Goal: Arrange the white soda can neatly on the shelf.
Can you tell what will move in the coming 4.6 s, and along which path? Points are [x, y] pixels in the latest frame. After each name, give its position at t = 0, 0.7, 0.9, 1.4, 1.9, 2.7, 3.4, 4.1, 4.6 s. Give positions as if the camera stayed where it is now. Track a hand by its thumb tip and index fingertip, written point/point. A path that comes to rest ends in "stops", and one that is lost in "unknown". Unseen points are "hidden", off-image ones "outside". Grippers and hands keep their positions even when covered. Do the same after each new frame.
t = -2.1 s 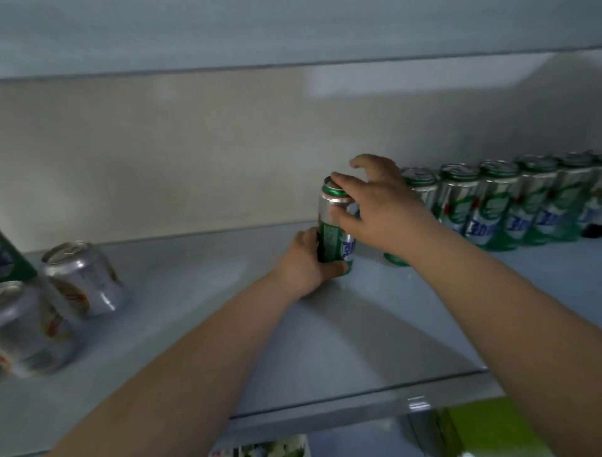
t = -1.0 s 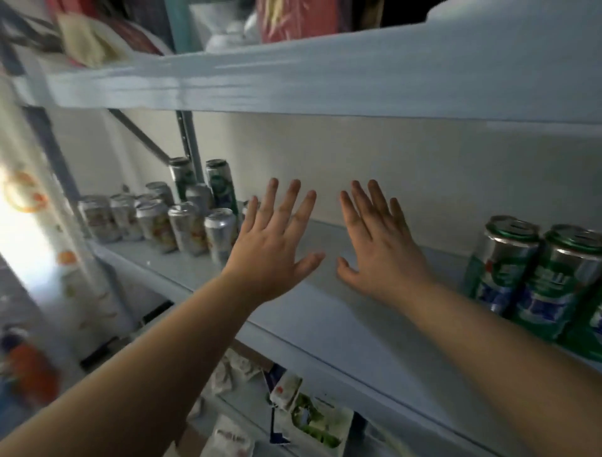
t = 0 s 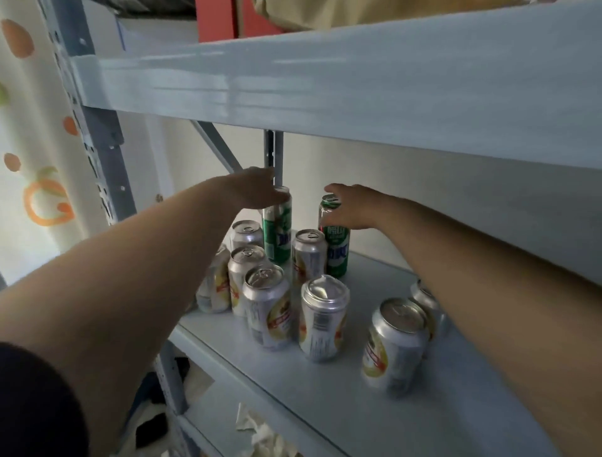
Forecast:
tall green can: [277, 226] [330, 203] [410, 226] outside outside outside stops
tall green can: [334, 236] [384, 219] [454, 225] outside outside outside stops
short white and gold can: [394, 346] [394, 346] [394, 346] [394, 346] [394, 346] [394, 346] [394, 346] [434, 342] [577, 368]
short white and gold can: [428, 306] [428, 306] [428, 306] [428, 306] [428, 306] [428, 306] [428, 306] [487, 346] outside
left hand: [291, 193]/[273, 177] [343, 190]/[343, 164] [427, 212]/[435, 177] outside outside outside [535, 439]/[504, 334] [429, 351]/[449, 313] [587, 373]/outside
right hand: [321, 219]/[325, 184] [379, 217]/[381, 171] [453, 223]/[455, 162] outside outside outside [560, 436]/[560, 330] [483, 363]/[493, 313] outside

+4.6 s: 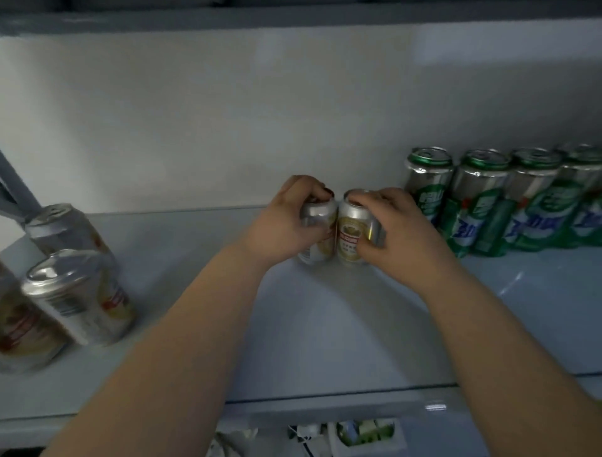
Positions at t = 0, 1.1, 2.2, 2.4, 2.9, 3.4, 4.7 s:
short white and gold can: [318, 227] [334, 222] stops
short white and gold can: [357, 227] [375, 221] stops
dented white and gold can: [82, 297] [82, 297] [82, 297] [92, 296] [138, 285] [268, 236] [272, 231]
short white and gold can: [21, 325] [21, 325] [21, 325] outside [74, 304] [228, 236] [237, 228]
left hand: [320, 227]/[326, 202] [326, 229]/[323, 192] [13, 387]/outside outside [76, 313]/[40, 279] [229, 239]/[224, 205] [254, 246]/[230, 195]
right hand: [357, 244]/[350, 197] [381, 220]/[379, 200] [118, 343]/[71, 256] [96, 319]/[72, 238] [108, 308]/[112, 238] [271, 228]/[270, 201] [285, 233]/[288, 190]

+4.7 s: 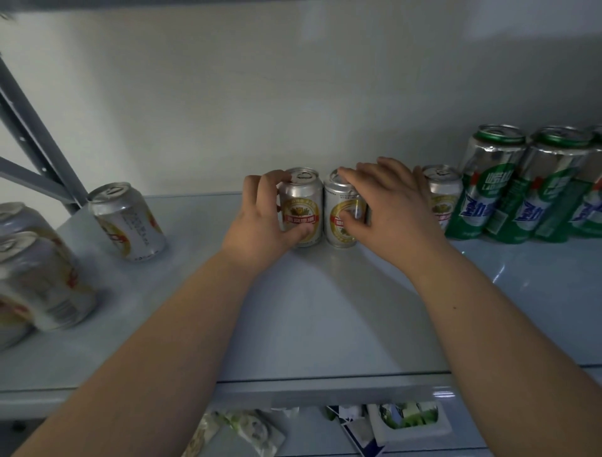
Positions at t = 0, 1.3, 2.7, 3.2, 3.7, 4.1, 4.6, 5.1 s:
short white and gold can: [301, 207] [284, 215] stops
short white and gold can: [127, 221] [140, 231] [255, 221] [259, 218] [261, 212] stops
short white and gold can: [42, 281] [31, 291] [208, 225] [215, 220] [212, 211] stops
short white and gold can: outside outside outside outside outside outside [63, 286] [153, 236]
short white and gold can: outside outside outside outside outside outside [25, 296] [114, 240]
left hand: [308, 227]/[285, 175] [14, 277]/[33, 244] [198, 231]/[201, 192] [207, 231]/[207, 193] [47, 265]/outside outside outside [103, 245]/[84, 218]
right hand: [343, 214]/[345, 170] [101, 219]/[109, 200] [248, 211]/[237, 189] [252, 214]/[241, 179] [72, 280]/[49, 183] outside [44, 282]/[46, 246] [148, 225]/[140, 200]

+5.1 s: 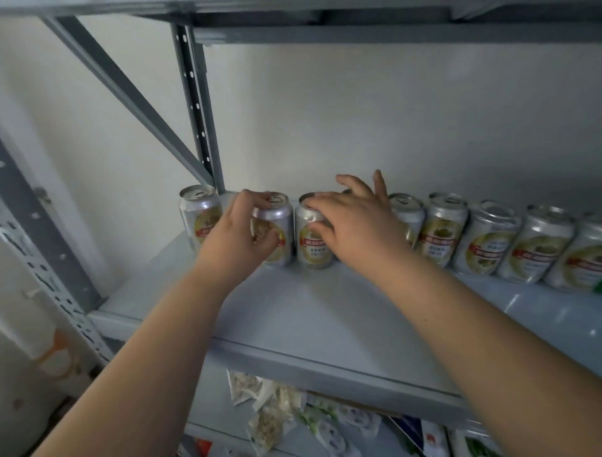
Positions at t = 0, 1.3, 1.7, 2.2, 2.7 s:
short white and gold can: [315, 232] [314, 217] stops
short white and gold can: [201, 215] [201, 215] [195, 217] [220, 215] [235, 216]
left hand: [272, 231]/[267, 207] [277, 241]/[265, 195] [209, 212]/[190, 173] [239, 241]/[225, 211] [246, 247]/[228, 223]
right hand: [313, 221]/[307, 200] [309, 239]/[317, 191] [258, 266]/[266, 215] [283, 269]/[282, 237] [290, 269]/[293, 231]

